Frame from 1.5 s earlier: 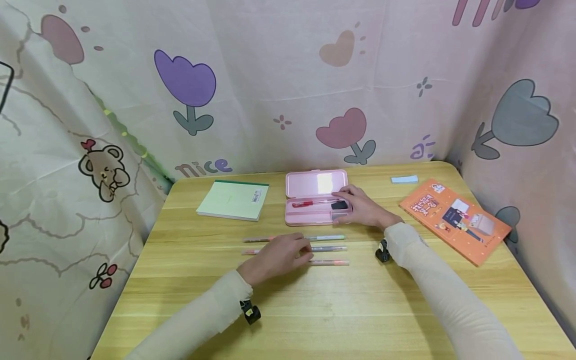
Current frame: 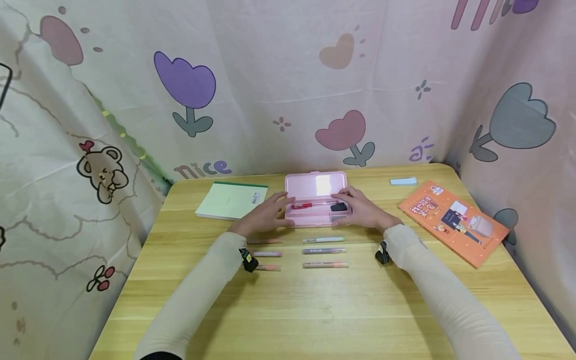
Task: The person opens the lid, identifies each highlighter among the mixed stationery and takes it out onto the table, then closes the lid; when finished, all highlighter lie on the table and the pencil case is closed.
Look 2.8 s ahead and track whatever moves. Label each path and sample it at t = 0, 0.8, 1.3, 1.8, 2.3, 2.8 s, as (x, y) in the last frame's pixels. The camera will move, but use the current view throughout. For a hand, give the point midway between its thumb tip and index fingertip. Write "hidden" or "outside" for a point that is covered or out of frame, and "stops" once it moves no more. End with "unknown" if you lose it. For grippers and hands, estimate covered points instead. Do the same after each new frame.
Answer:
left hand: (290, 212) (289, 213) (287, 206) (283, 201) (290, 218) (288, 212)
right hand: (327, 211) (328, 208) (331, 202) (340, 198) (333, 212) (331, 210)

